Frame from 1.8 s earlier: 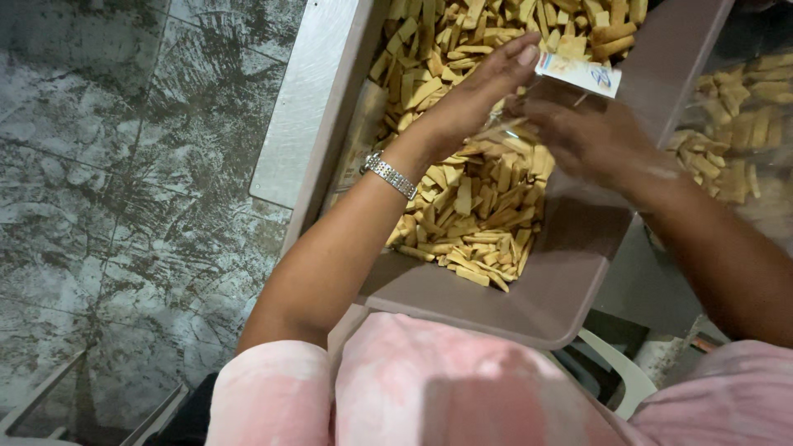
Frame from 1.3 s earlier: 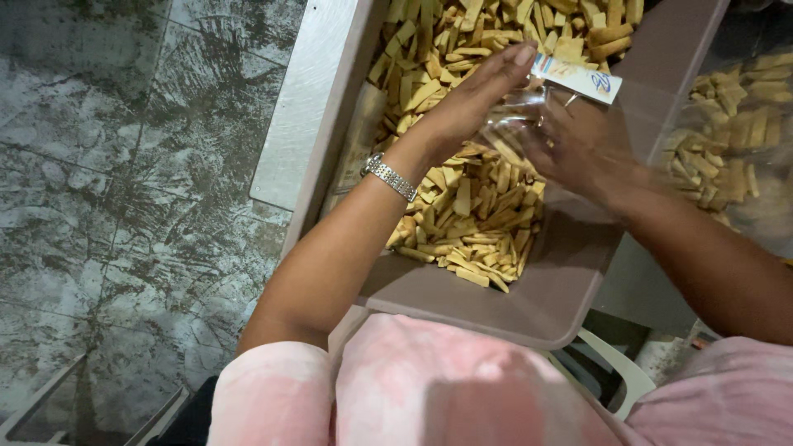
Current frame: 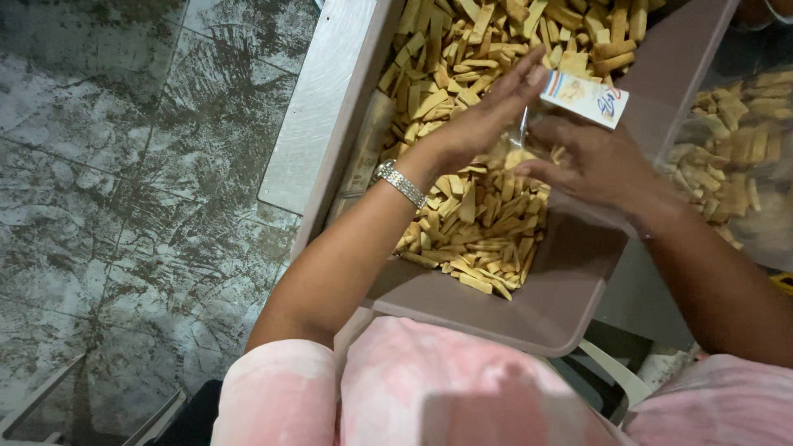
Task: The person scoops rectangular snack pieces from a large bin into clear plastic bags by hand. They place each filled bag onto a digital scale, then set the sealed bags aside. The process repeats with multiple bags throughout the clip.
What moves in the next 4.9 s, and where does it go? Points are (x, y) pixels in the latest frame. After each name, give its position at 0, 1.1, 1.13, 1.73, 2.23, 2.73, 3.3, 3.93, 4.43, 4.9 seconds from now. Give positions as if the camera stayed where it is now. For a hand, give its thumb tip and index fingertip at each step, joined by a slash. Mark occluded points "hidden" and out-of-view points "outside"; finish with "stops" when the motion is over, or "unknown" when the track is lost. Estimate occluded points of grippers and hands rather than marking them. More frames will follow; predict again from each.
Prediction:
clear plastic bag with label: (564, 134) (554, 110) (550, 110) (545, 99) (502, 24) (507, 21) (507, 22) (509, 29) (558, 74) (552, 92)
handful of yellow snack sticks: hidden hidden hidden hidden hidden hidden hidden (624, 15) (664, 77) (650, 112)
left hand: (528, 80)/(533, 47) (513, 63)/(518, 41) (511, 61)/(516, 43) (504, 37)/(510, 36) (409, 6)/outside outside outside outside (484, 18)/outside (494, 35)/outside
right hand: (528, 171)/(531, 131) (589, 126)/(577, 102) (581, 131)/(575, 108) (598, 128)/(593, 115) (595, 65)/(641, 7) (593, 17)/(606, 13) (546, 63)/(576, 37) (600, 19)/(596, 10) (637, 117)/(627, 89) (616, 144)/(590, 97)

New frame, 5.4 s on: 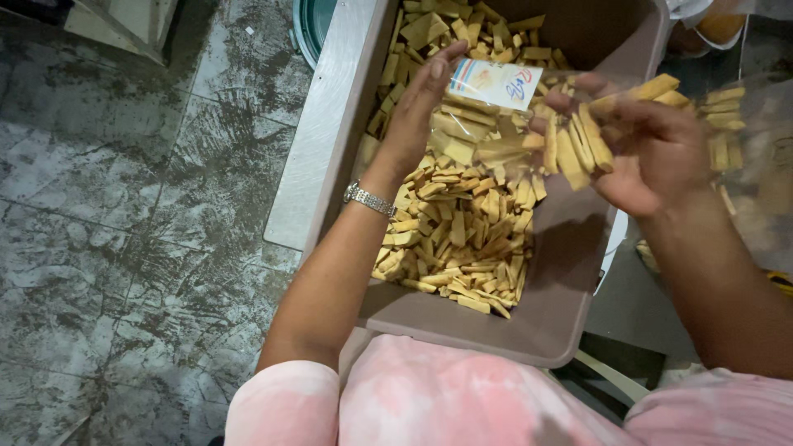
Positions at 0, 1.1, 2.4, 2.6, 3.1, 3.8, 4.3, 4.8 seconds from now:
clear plastic bag with label: (508, 118) (508, 126) (521, 133) (519, 130) (507, 110) (505, 105) (489, 77) (486, 76)
left hand: (440, 70)/(461, 45) (446, 70)/(470, 63) (476, 90)/(495, 69) (471, 88)/(488, 62) (431, 68)/(455, 44) (430, 63)/(453, 51) (387, 44)/(408, 25) (389, 45)/(406, 30)
right hand: (624, 102)/(573, 89) (575, 152)/(567, 130) (563, 135)/(550, 118) (561, 135)/(555, 111) (526, 139)/(512, 124) (526, 132)/(507, 110) (532, 154)/(552, 127) (510, 122)/(520, 99)

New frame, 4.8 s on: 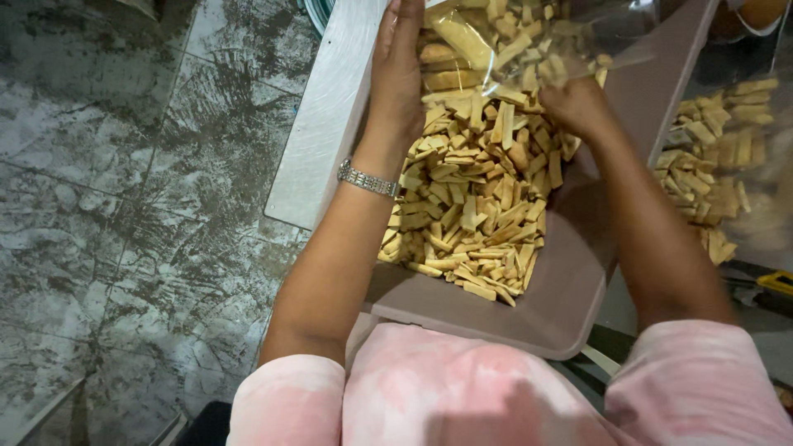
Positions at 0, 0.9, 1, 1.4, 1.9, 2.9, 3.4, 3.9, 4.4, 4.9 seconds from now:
clear plastic bag with label: (514, 47) (509, 46) (509, 48) (536, 49) (549, 124) (545, 125) (554, 122) (537, 122) (545, 142) (545, 142)
handful of yellow snack sticks: hidden hidden (492, 113) (720, 39) (600, 149) (598, 136) (606, 139) (562, 140) (526, 152) hidden
left hand: (408, 4)/outside (401, 6)/outside (408, 7)/outside (433, 23)/outside (500, 65)/(527, 22) (495, 65)/(523, 51) (520, 100)/(528, 56) (495, 67)/(522, 43) (513, 79)/(531, 74) (506, 72)/(535, 72)
right hand: (530, 100)/(541, 74) (484, 124)/(474, 108) (486, 120)/(481, 104) (680, 58)/(676, 57) (614, 124)/(581, 125) (596, 127)/(583, 91) (623, 145)/(611, 89) (614, 147)/(602, 124) (568, 159)/(559, 113) (554, 163)/(549, 117)

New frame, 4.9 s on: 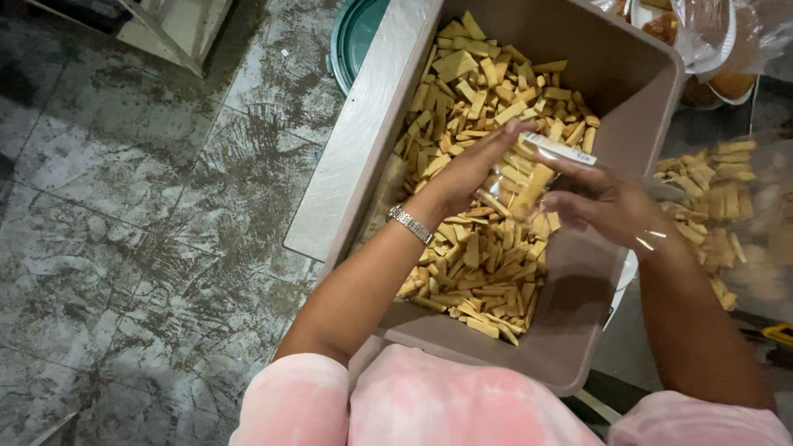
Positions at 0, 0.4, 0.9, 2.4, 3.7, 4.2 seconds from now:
clear plastic bag with label: (545, 183) (542, 180) (534, 162) (498, 82) (504, 90) (532, 144)
handful of yellow snack sticks: hidden hidden hidden (514, 171) (598, 113) (592, 153)
left hand: (510, 123)/(535, 126) (507, 119)/(521, 129) (488, 101)/(509, 104) (404, 57)/(430, 49) (417, 59)/(437, 55) (478, 93)/(499, 86)
right hand: (554, 202)/(548, 164) (554, 208)/(552, 191) (579, 199)/(578, 174) (517, 176)/(520, 165) (606, 131)/(611, 99) (606, 179)/(590, 147)

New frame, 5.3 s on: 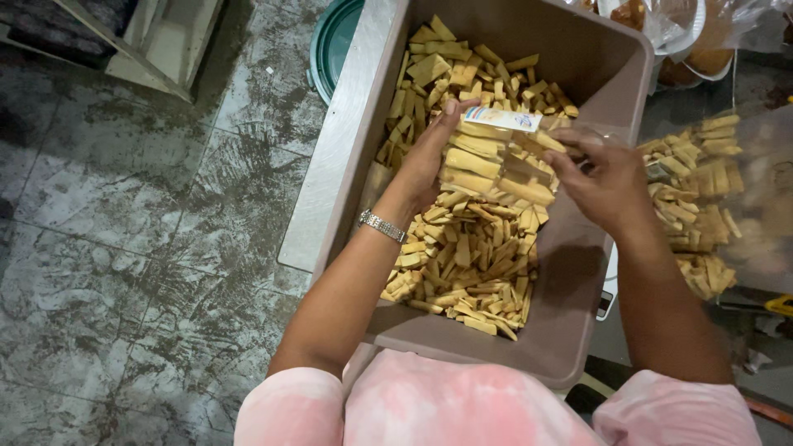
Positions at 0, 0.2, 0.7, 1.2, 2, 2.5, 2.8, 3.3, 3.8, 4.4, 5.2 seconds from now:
clear plastic bag with label: (508, 156) (507, 153) (508, 160) (505, 154) (511, 178) (510, 160) (507, 162) (512, 171) (510, 170) (512, 180) (505, 177)
handful of yellow snack sticks: (540, 151) (534, 150) (520, 165) (530, 161) hidden hidden hidden hidden hidden hidden hidden
left hand: (449, 104)/(482, 103) (447, 103)/(475, 98) (490, 163)/(479, 97) (472, 127)/(478, 99) (489, 135)/(504, 120) (484, 135)/(485, 105) (471, 117)/(483, 117) (469, 114)/(489, 131) (469, 115)/(480, 127) (482, 123)/(507, 157) (476, 125)/(495, 124)
right hand: (553, 157)/(561, 138) (560, 160)/(562, 143) (554, 166)/(548, 157) (568, 160)/(559, 152) (523, 193)/(526, 188) (544, 198)/(544, 160) (536, 209)/(528, 177) (565, 191)/(551, 173) (563, 184)/(556, 171) (522, 215)/(520, 199) (561, 204)/(550, 188)

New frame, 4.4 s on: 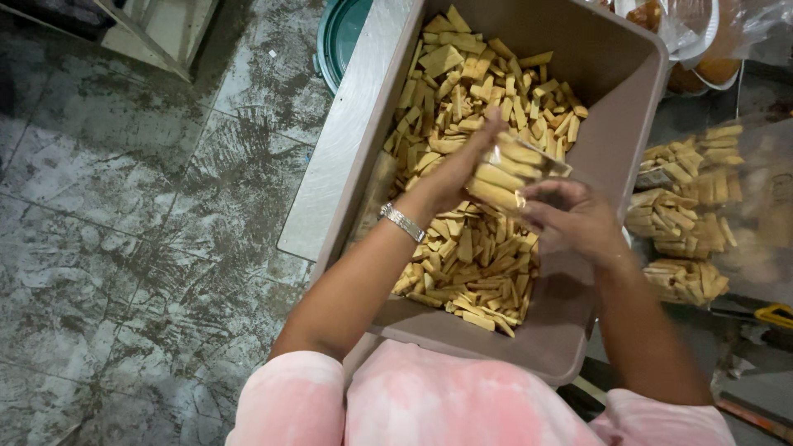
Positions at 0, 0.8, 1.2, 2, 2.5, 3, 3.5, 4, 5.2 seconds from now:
clear plastic bag with label: (520, 176) (514, 172) (518, 173) (530, 181) (540, 188) (530, 177) (530, 173) (534, 184) (518, 163)
left hand: (495, 116)/(515, 152) (488, 119)/(505, 119) (505, 166)/(506, 92) (516, 141)/(538, 116) (523, 153)/(539, 108) (508, 131)/(528, 108) (507, 128)/(528, 104) (513, 145)/(533, 103) (449, 99)/(503, 101)
right hand: (529, 211)/(527, 196) (568, 201)/(557, 186) (590, 195)/(572, 175) (559, 197)/(554, 173) (553, 195)/(556, 178) (573, 207)/(573, 194) (574, 186)/(575, 185) (542, 204)/(540, 181) (614, 185)/(605, 154)

